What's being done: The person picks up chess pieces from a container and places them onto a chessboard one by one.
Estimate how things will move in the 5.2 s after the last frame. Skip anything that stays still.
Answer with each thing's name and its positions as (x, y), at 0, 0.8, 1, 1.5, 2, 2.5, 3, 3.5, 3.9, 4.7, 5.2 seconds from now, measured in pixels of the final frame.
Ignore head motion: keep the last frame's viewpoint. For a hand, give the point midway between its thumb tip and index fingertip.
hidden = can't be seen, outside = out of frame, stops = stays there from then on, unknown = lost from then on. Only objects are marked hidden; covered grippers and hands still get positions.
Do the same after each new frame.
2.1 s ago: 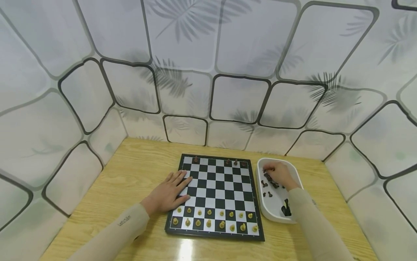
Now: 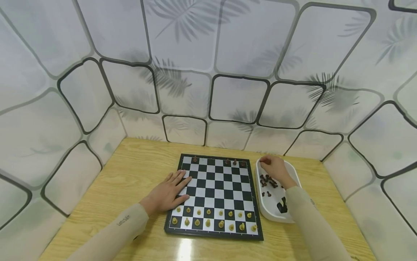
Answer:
dark brown chess pawn: (261, 162) (251, 157) (247, 157) (232, 156) (217, 157) (205, 158) (195, 161) (190, 162) (188, 164) stops
right hand: (260, 161) (249, 157) (245, 156) (230, 155) (215, 158) (203, 159) (194, 161) (188, 163) (187, 163) (187, 163) (196, 155)

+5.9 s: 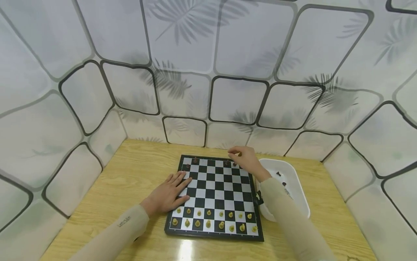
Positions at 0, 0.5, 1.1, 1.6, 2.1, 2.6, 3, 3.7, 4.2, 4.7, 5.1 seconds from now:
tall dark brown chess piece: hidden hidden hidden hidden hidden hidden hidden (268, 179) (268, 180) (269, 175) (268, 169)
right hand: (228, 153) (252, 159) (269, 164) (269, 169) (268, 174) (268, 176) (269, 175) (270, 178) (270, 180) (269, 177) (267, 171)

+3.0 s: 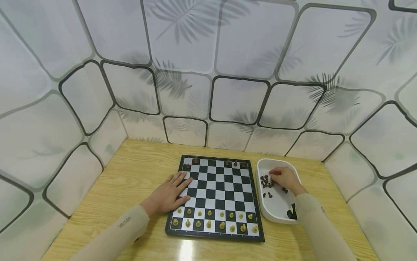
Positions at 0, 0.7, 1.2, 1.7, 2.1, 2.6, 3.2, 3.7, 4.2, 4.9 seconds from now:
tall dark brown chess piece: hidden (269, 179) (269, 180) (269, 175) (269, 169) (266, 165) (256, 159) (242, 156) (232, 156) (224, 158)
right hand: (270, 175) (271, 178) (271, 180) (270, 178) (268, 171) (264, 167) (253, 160) (240, 157) (230, 156) (222, 158)

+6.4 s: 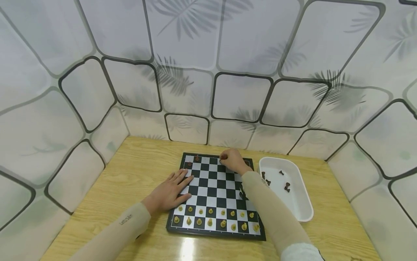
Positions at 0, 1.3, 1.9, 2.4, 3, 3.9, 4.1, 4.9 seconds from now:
right hand: (220, 160) (246, 151) (265, 158) (268, 167) (266, 174) (263, 177) stops

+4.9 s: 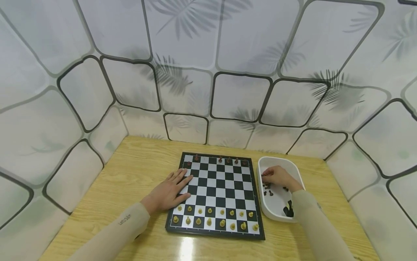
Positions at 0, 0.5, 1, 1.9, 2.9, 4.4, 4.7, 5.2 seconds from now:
dark brown chess bishop: (264, 178) (264, 178) (268, 175) (265, 166) (252, 155) (220, 150) (213, 151) (209, 153)
right hand: (262, 178) (263, 176) (264, 172) (263, 164) (250, 154) (216, 150) (211, 150) (207, 154)

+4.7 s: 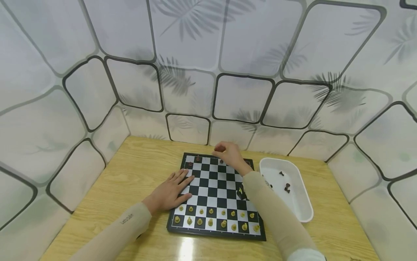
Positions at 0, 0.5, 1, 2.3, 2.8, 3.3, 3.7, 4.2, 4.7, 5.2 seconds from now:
dark brown chess bishop: (215, 152) (210, 154) (209, 156) (206, 157) stops
right hand: (213, 151) (208, 155) (208, 157) (205, 158) (205, 159) (205, 159) (207, 154) (232, 148) (260, 156) (263, 170)

